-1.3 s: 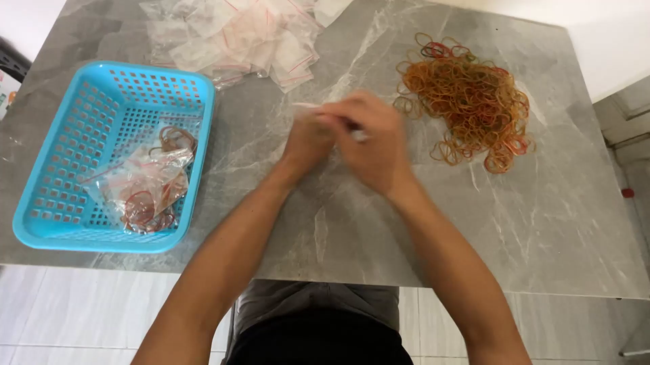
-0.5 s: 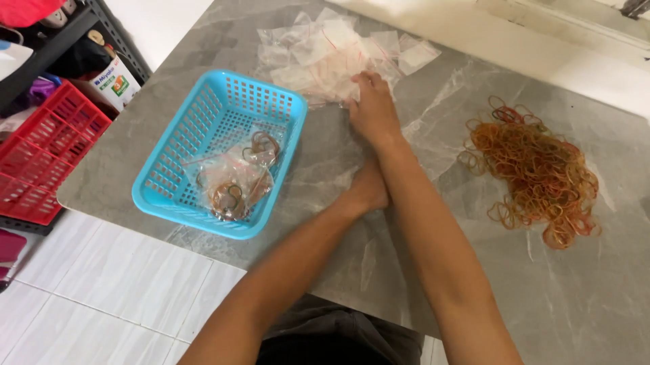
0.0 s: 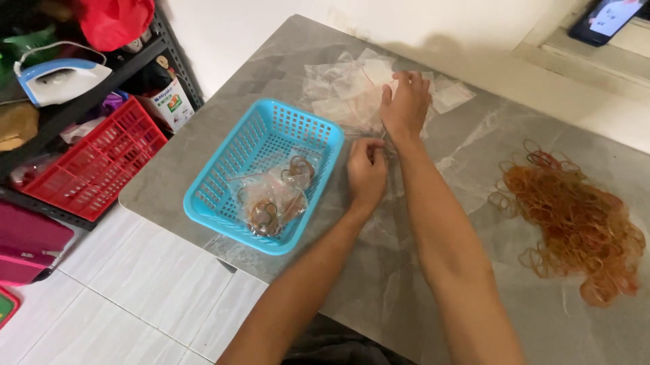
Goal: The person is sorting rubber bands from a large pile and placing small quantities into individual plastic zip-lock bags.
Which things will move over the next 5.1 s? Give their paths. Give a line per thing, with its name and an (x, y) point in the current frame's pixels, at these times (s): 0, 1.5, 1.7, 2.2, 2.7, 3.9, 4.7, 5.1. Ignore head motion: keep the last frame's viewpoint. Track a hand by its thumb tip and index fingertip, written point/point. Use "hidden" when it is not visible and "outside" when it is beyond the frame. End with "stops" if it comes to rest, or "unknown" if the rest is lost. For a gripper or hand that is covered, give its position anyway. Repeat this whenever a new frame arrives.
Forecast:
small clear zip-lock bag: hidden (418, 161) (444, 189) (455, 219) (458, 217) (464, 225) (476, 223) (479, 226)
left hand: (377, 149)/(381, 144) (423, 157)/(416, 157) (453, 191)/(443, 186) (454, 217)/(455, 211) (454, 224)/(457, 217) (457, 225)/(480, 213) (465, 234)/(486, 207) (466, 232)/(489, 216)
right hand: (386, 88)/(395, 79) (418, 167)/(424, 161) (442, 200)/(443, 191) (457, 219)/(462, 219) (463, 217)/(463, 212) (474, 226)/(476, 216) (473, 220)/(478, 213) (468, 223)/(474, 216)

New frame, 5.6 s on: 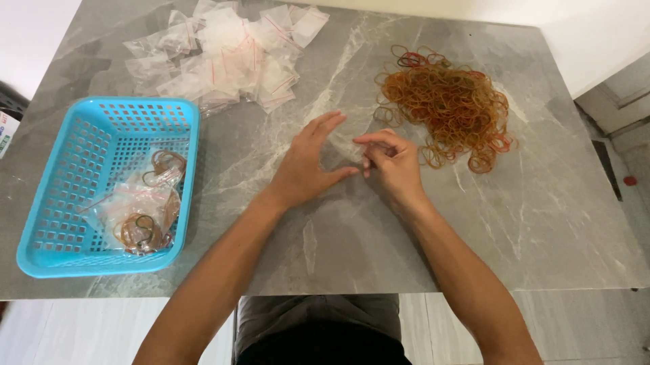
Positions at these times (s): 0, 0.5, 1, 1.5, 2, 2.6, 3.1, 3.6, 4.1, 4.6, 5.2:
small clear zip-lock bag: (354, 155) (346, 144) (351, 155) (350, 164) (334, 152) (335, 152) (336, 153) (336, 152) (337, 152) (339, 157) (328, 144)
tan rubber band: hidden hidden hidden hidden hidden hidden (428, 153) (419, 142) (360, 144) (344, 156) hidden
left hand: (359, 171)/(345, 114) (333, 136)/(337, 139) (355, 167)/(337, 112) (358, 183)/(359, 145) (348, 167)/(345, 135) (346, 167)/(347, 136) (345, 166)/(348, 138) (344, 164)/(348, 138) (344, 166)/(348, 137) (347, 169)/(352, 141) (340, 152)/(337, 127)
right hand: (364, 148)/(356, 140) (365, 141)/(367, 136) (357, 150)/(359, 145) (354, 155)/(353, 150) (377, 132)/(371, 122) (427, 121)/(426, 115) (425, 116)/(439, 108) (411, 120)/(419, 135) (366, 144)/(365, 141) (348, 158)/(341, 160) (393, 131)/(380, 118)

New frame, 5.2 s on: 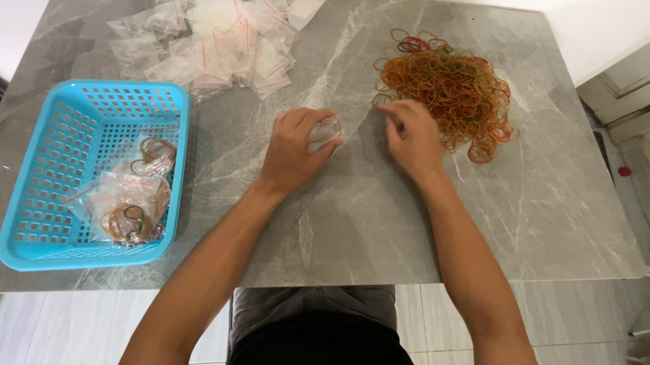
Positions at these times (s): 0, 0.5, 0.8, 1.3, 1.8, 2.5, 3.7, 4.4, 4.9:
yellowish rubber band: hidden (392, 110) (397, 106) (398, 113) (392, 110) (342, 139) hidden hidden hidden
left hand: (337, 142)/(334, 115) (336, 142)/(336, 116) (337, 143)/(336, 117) (337, 144)/(337, 119) (338, 143)/(338, 119) (343, 154)/(348, 127) (338, 143)/(337, 118) stops
right hand: (392, 120)/(379, 106) (389, 118)/(391, 119) (411, 102)/(410, 101) (408, 107)/(404, 97) (405, 103)/(410, 96) (346, 140)/(346, 136) (388, 118)/(397, 105) (406, 102)/(406, 103) (400, 103)/(400, 100)

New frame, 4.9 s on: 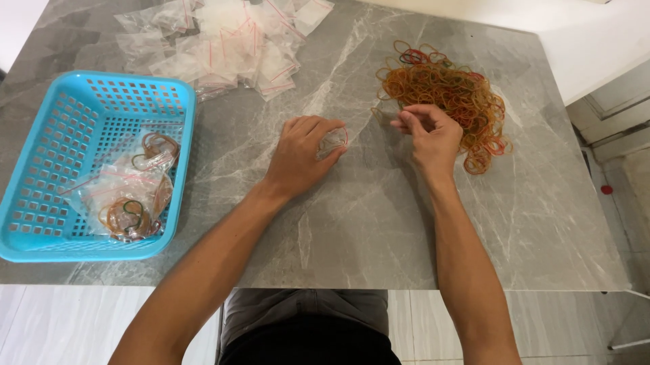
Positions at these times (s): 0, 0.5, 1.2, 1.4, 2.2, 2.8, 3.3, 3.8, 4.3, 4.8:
dark green rubber band: (394, 119) (381, 121) (339, 146) (336, 147) (332, 148) (331, 147) hidden hidden hidden hidden
thin amber rubber band: hidden hidden (380, 115) (380, 115) (380, 115) (380, 115) (380, 115) (380, 115) (387, 118) (382, 130)
right hand: (403, 113)/(403, 109) (388, 121)/(390, 112) (350, 141)/(350, 170) (334, 152)/(331, 154) (345, 148)/(343, 143) (351, 144)/(347, 138) (357, 146)/(339, 136) (386, 127)/(391, 121) (389, 123)/(386, 113) (376, 130)/(385, 130)

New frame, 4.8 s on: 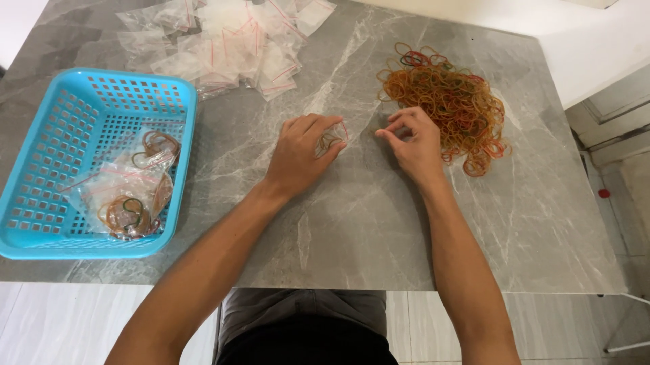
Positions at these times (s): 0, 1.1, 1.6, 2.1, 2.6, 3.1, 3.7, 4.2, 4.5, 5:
small clear zip-lock bag: (331, 137) (342, 144) (340, 145) (342, 144) (344, 146) (343, 142) (339, 142) (338, 143) (338, 146) (341, 141)
thin amber rubber band: (383, 131) (355, 142) (344, 147) hidden hidden hidden hidden hidden hidden hidden
left hand: (341, 143)/(342, 118) (345, 155)/(351, 128) (347, 156)/(352, 130) (348, 155)/(354, 128) (348, 158)/(355, 133) (348, 152)/(351, 123) (351, 150)/(351, 123) (356, 153)/(356, 131) (357, 156)/(360, 138) (352, 149)/(352, 133)
right hand: (377, 131)/(386, 131) (358, 143)/(357, 138) (357, 144)/(338, 160) (351, 149)/(353, 137) (357, 147)/(341, 160) (376, 146)/(358, 128) (367, 149)/(356, 137) (359, 145)/(348, 143) (358, 148)/(345, 147) (370, 139)/(364, 127)

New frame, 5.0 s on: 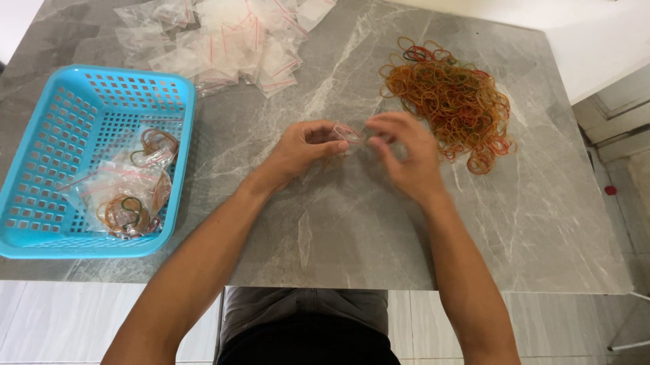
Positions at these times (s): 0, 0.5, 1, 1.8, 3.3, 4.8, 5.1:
orange rubber band: hidden (429, 151) (434, 144) (433, 135) (351, 150) hidden hidden
left hand: (353, 146)/(353, 130) (351, 150)/(347, 131) (352, 153)/(349, 133) (354, 157)/(350, 136) (360, 167)/(357, 142) stops
right hand: (371, 136)/(365, 123) (427, 148)/(434, 152) (433, 128)/(444, 128) (443, 111)/(434, 120) (355, 157)/(350, 156) (377, 140)/(352, 147) (362, 148)/(347, 160)

